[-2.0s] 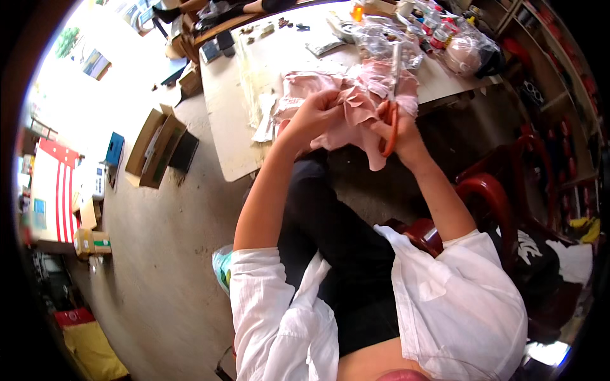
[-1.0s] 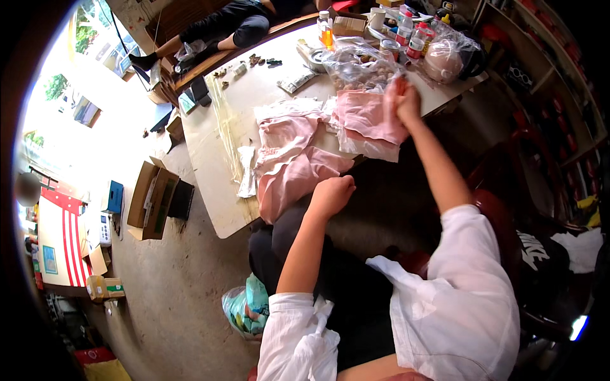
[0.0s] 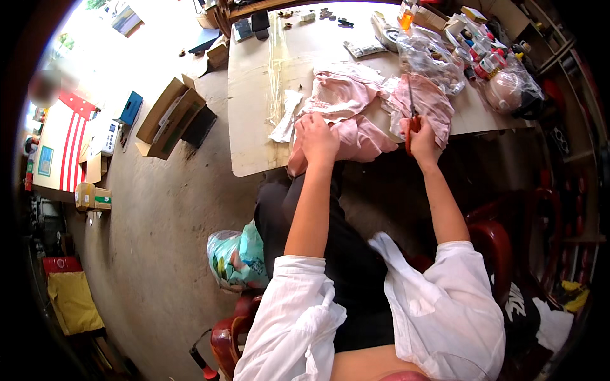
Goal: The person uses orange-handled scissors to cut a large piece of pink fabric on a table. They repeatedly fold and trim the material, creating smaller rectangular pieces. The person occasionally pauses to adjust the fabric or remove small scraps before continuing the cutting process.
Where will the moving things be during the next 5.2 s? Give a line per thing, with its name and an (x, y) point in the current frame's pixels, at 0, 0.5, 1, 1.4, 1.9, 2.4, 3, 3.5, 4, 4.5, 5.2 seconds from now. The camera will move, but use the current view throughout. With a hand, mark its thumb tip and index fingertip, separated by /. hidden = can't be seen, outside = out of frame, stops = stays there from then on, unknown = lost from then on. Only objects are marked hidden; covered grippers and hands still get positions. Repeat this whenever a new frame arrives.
orange-handled scissors: (413, 116) (376, 168) (402, 210) (397, 169) (417, 165) (418, 161) (397, 168) (394, 172) (388, 171) (365, 195) (359, 191)
large pink fabric: (343, 116) (343, 116) (343, 116) (343, 116) (343, 116) (343, 116) (343, 116) (343, 116) (343, 116) (343, 116) (313, 115)
small white cloth piece: (286, 116) (292, 102) (270, 112) (358, 161) (364, 188) (363, 190) (351, 220) (359, 210) (285, 118) (272, 77) hidden
left hand: (333, 126)/(321, 118) (307, 119)/(301, 114) (266, 125)/(260, 119) (336, 159)/(340, 153) (337, 189)/(344, 194) (330, 185)/(343, 190) (338, 201)/(337, 200) (355, 206)/(355, 193) (275, 121)/(272, 109) (333, 111)/(323, 93) (252, 77)/(250, 78)
right hand: (403, 121)/(409, 123) (365, 176)/(371, 173) (388, 217)/(394, 220) (381, 177)/(387, 177) (385, 177)/(399, 178) (383, 177)/(401, 175) (367, 190)/(383, 189) (362, 200)/(380, 195) (364, 191)/(376, 197) (354, 210)/(360, 219) (348, 208)/(357, 216)

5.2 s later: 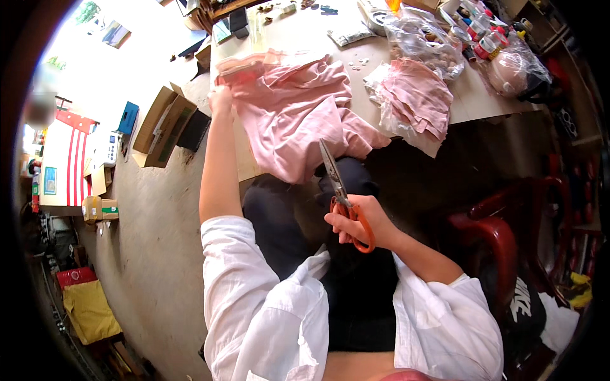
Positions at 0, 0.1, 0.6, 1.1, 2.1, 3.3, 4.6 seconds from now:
orange-handled scissors: (342, 198) (341, 200) (344, 198) (367, 187) (418, 204) (377, 151) (480, 216)
large pink fabric: (295, 114) (289, 119) (293, 119) (299, 117) (305, 119) (292, 121) (314, 167)
left hand: (228, 82)/(228, 82) (224, 103)/(215, 104) (287, 180)/(270, 173) (303, 180)/(300, 178) (276, 121)/(289, 121) (276, 171)/(273, 172) (326, 273)/(327, 271)
right hand: (330, 218)/(341, 224) (327, 218)/(338, 225) (329, 212)/(336, 221) (353, 194)/(357, 210) (397, 196)/(399, 208) (355, 149)/(370, 153) (464, 214)/(469, 214)

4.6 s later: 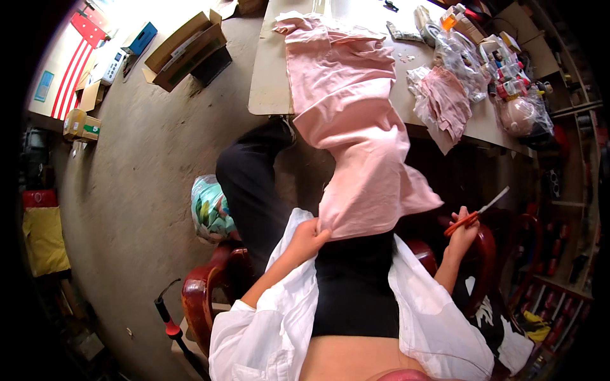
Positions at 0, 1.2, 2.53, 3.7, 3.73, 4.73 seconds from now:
orange-handled scissors: (476, 214) (413, 10) (358, 251) (365, 247) (364, 247) (359, 237)
large pink fabric: (353, 124) (354, 105) (342, 121) (345, 127) (344, 128) (340, 134)
left hand: (329, 231)/(327, 231) (298, 14)/(296, 16) (315, 188)/(317, 178) (334, 194)/(332, 192) (335, 195)/(333, 193) (344, 208)/(343, 206)
right hand: (463, 208)/(466, 211) (399, 13)/(408, 17) (356, 264)/(352, 264) (364, 258)/(360, 263) (364, 258)/(359, 262) (360, 243)/(353, 251)

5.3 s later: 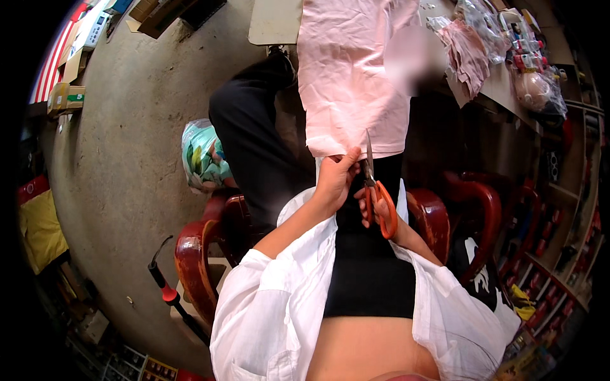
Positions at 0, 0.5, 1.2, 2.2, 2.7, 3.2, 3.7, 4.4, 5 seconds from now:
orange-handled scissors: (371, 183) (371, 183) (372, 170) (373, 170) (374, 166) (385, 148) (385, 146) (389, 130) (393, 119)
large pink fabric: (355, 70) (355, 71) (361, 71) (359, 69) (361, 68) (365, 65) (365, 50) (364, 44) (359, 38)
left hand: (356, 149)/(355, 149) (359, 148)/(358, 149) (360, 156)/(360, 155) (362, 152)/(376, 148) (362, 162)/(369, 154) (364, 170)/(370, 158) (341, 144)/(326, 139) (377, 135)/(374, 132) (381, 141)/(380, 138)
right hand: (375, 198)/(359, 197) (368, 189)/(365, 206) (375, 184)/(358, 183) (383, 178)/(363, 190) (384, 171)/(367, 189) (389, 153)/(376, 173) (390, 149)/(382, 172) (396, 141)/(381, 158) (397, 118)/(390, 143)

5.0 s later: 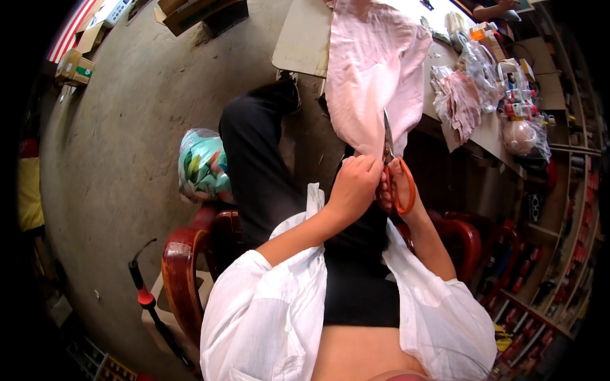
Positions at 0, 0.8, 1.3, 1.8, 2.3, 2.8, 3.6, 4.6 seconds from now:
orange-handled scissors: (392, 157) (393, 136) (392, 140) (395, 124) (392, 126) (396, 114) (396, 102) (392, 99)
large pink fabric: (376, 81) (376, 87) (376, 87) (376, 87) (376, 79) (377, 79) (377, 77) (377, 68)
left hand: (379, 176)/(379, 173) (370, 190)/(372, 187) (376, 188)/(372, 188) (373, 198)/(370, 197) (379, 119)/(374, 103) (385, 124)/(383, 122) (385, 135)/(383, 131) (377, 84)/(373, 85)
right hand: (396, 157)/(386, 179) (406, 133)/(384, 159) (409, 139)/(383, 166) (400, 120)/(392, 146) (392, 127)/(389, 152) (404, 110)/(385, 136) (404, 97)/(386, 121) (400, 100)/(387, 123)

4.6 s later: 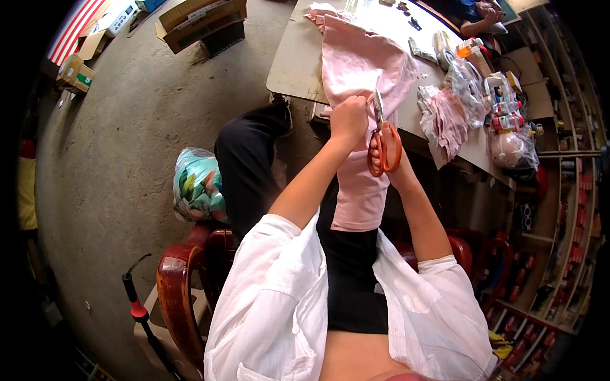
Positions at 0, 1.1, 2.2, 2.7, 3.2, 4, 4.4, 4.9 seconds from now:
orange-handled scissors: (379, 121) (377, 138) (389, 150) (416, 98) (428, 50) (406, 124) (389, 142) (387, 140)
large pink fabric: (366, 90) (365, 101) (349, 99) (339, 104) (343, 102) (354, 93) stops
left hand: (365, 107)/(362, 108) (325, 91)/(327, 95) (265, 126)/(251, 124) (300, 63)/(290, 61) (319, 24)/(316, 26) (288, 112)/(279, 114) (282, 126)/(273, 113) (305, 93)/(300, 94)
right hand: (387, 122)/(375, 144) (388, 137)/(368, 158) (392, 151)/(378, 163) (402, 100)/(404, 104) (412, 53)/(414, 56) (398, 128)/(395, 133) (380, 152)/(385, 156) (383, 148)/(378, 154)

